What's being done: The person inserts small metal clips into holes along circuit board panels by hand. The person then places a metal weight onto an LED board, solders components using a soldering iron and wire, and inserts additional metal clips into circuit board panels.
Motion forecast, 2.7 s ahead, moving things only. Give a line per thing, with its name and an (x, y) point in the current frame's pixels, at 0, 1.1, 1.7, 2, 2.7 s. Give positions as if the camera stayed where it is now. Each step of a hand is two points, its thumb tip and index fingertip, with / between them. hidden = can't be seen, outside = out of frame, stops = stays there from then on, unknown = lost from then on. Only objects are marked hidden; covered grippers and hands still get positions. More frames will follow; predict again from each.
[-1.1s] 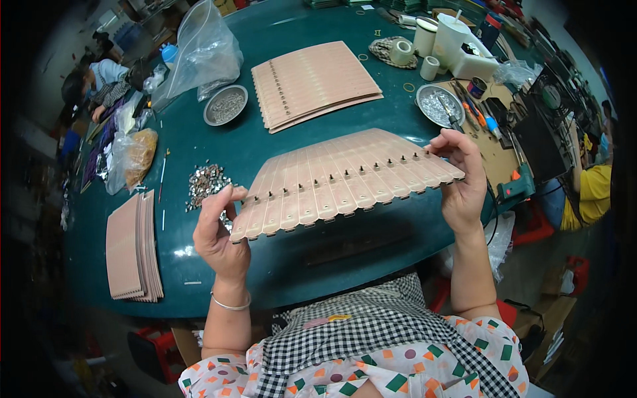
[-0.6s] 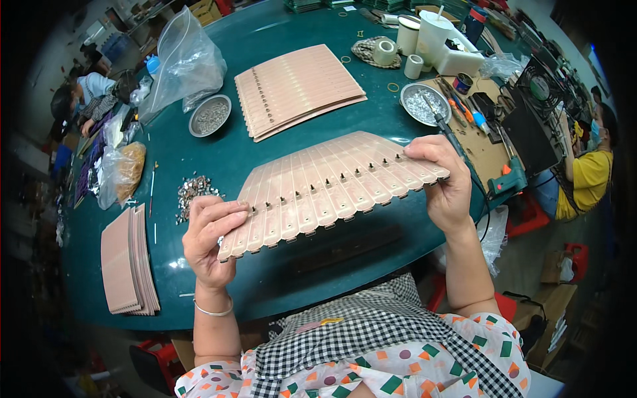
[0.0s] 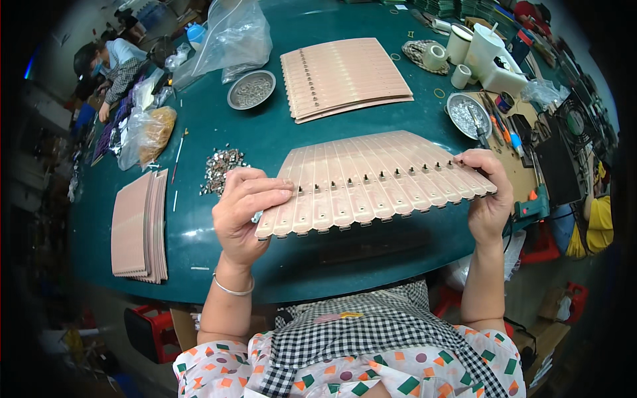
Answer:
pink circuit board panel with a row of metal clips: (366, 179) (381, 180) (356, 181) (355, 184) (354, 188)
left hand: (297, 212)/(289, 193) (305, 238)/(283, 216) (317, 241)/(299, 224) (315, 239)/(296, 223) (314, 244)/(293, 222)
right hand: (459, 177)/(463, 162) (462, 205)/(474, 171) (445, 205)/(432, 188) (448, 208)/(434, 192) (439, 206)/(421, 190)

